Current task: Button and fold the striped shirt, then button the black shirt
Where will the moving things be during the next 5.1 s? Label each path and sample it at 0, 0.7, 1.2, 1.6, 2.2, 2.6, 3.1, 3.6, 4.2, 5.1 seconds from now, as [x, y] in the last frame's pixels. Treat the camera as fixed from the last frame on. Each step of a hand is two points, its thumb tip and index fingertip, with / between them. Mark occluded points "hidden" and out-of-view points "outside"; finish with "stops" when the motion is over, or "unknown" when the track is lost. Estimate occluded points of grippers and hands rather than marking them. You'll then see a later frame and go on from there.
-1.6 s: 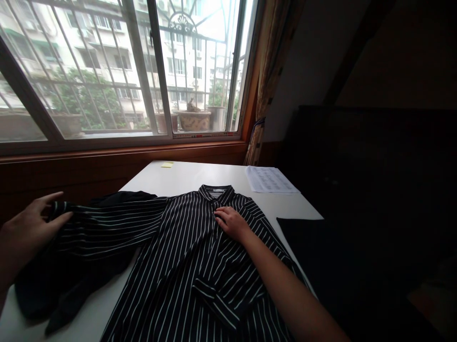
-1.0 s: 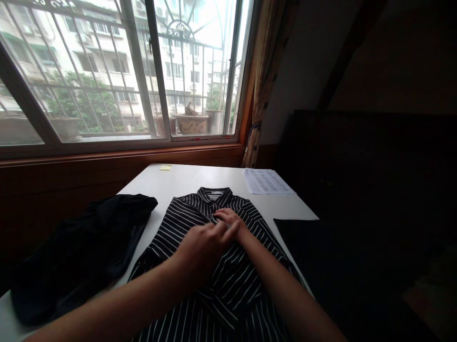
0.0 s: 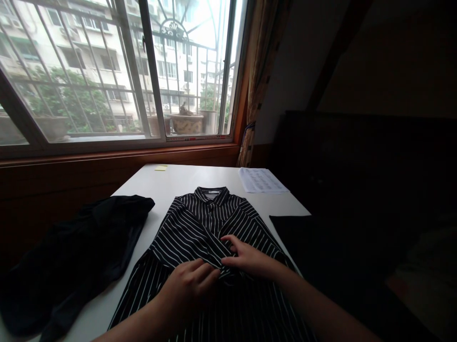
black shirt with white stripes: [208, 280] [207, 279] [206, 279] [208, 275] [208, 268] [209, 266] [208, 265] [208, 261] [208, 260] [211, 273]
left hand: [213, 285]/[219, 280] [180, 262]/[180, 240] [196, 237]/[196, 223] [197, 215]/[195, 203] [193, 203]/[188, 196] [199, 203]/[198, 196] [198, 202]/[197, 194] [199, 199]/[197, 191] [195, 196]/[195, 190] [176, 236]/[182, 226]
right hand: [223, 262]/[221, 241] [235, 264]/[229, 246] [214, 282]/[211, 253] [223, 258]/[222, 237] [226, 209]/[228, 201] [225, 208]/[228, 200] [225, 205]/[228, 198] [224, 202]/[227, 195] [233, 197]/[230, 193] [294, 325]/[291, 289]

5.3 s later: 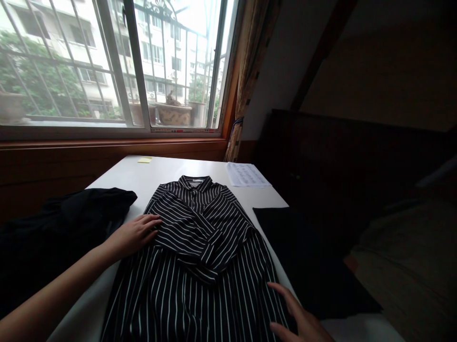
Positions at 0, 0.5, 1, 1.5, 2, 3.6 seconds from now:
black shirt with white stripes: [196, 265] [204, 270] [219, 272] [224, 272] [231, 267] [227, 267]
left hand: [157, 232]/[163, 222] [147, 242]/[154, 234] [149, 259]/[144, 265] [154, 254]/[160, 245] [170, 231]/[174, 221] [110, 281]/[120, 275]
right hand: [276, 322]/[268, 286] [304, 282]/[299, 270] [307, 254]/[297, 246] [308, 243]/[300, 228] [297, 223]/[291, 212] [288, 213]/[288, 216]

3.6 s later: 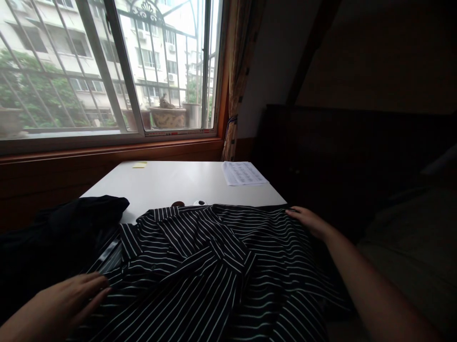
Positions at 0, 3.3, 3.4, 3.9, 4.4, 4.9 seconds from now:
black shirt with white stripes: [221, 271] [221, 269] [221, 268] [222, 264] [217, 258] [216, 260]
right hand: [285, 211]/[285, 213] [285, 213]/[286, 215] [278, 211]/[280, 211] [270, 202]/[272, 203] [267, 194]/[272, 187] [277, 202]/[278, 192]

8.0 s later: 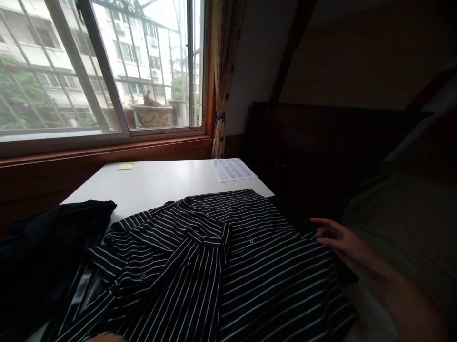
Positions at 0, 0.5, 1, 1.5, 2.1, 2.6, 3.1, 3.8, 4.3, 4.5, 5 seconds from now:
right hand: [316, 239]/[311, 223] [320, 249]/[314, 240] [293, 225]/[298, 231] [295, 221]/[301, 224] [301, 241]/[302, 240] [301, 230]/[303, 234] [308, 233]/[309, 234] [296, 218]/[298, 220] [292, 228]/[296, 228] [287, 224]/[292, 224] [294, 223]/[297, 225]

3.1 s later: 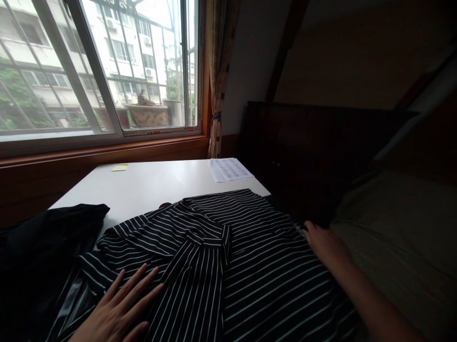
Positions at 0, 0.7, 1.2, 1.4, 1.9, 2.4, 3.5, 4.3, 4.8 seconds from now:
black shirt with white stripes: [214, 266] [214, 267] [214, 267] [214, 267] [215, 267] [213, 262] [210, 253] [214, 254] [215, 260]
left hand: [144, 323]/[161, 290] [150, 322]/[166, 290] [149, 321]/[165, 289] [145, 304]/[158, 274] [135, 291]/[144, 264] [122, 256]/[131, 238] [133, 222]/[133, 225] [171, 261]/[178, 238] [167, 267]/[175, 244]
right hand: [304, 231]/[305, 231] [292, 216]/[294, 219] [288, 226]/[292, 227] [284, 222]/[289, 222] [290, 221]/[294, 224] [255, 194]/[259, 192] [249, 184]/[251, 184] [257, 221]/[253, 209] [291, 217]/[282, 208]

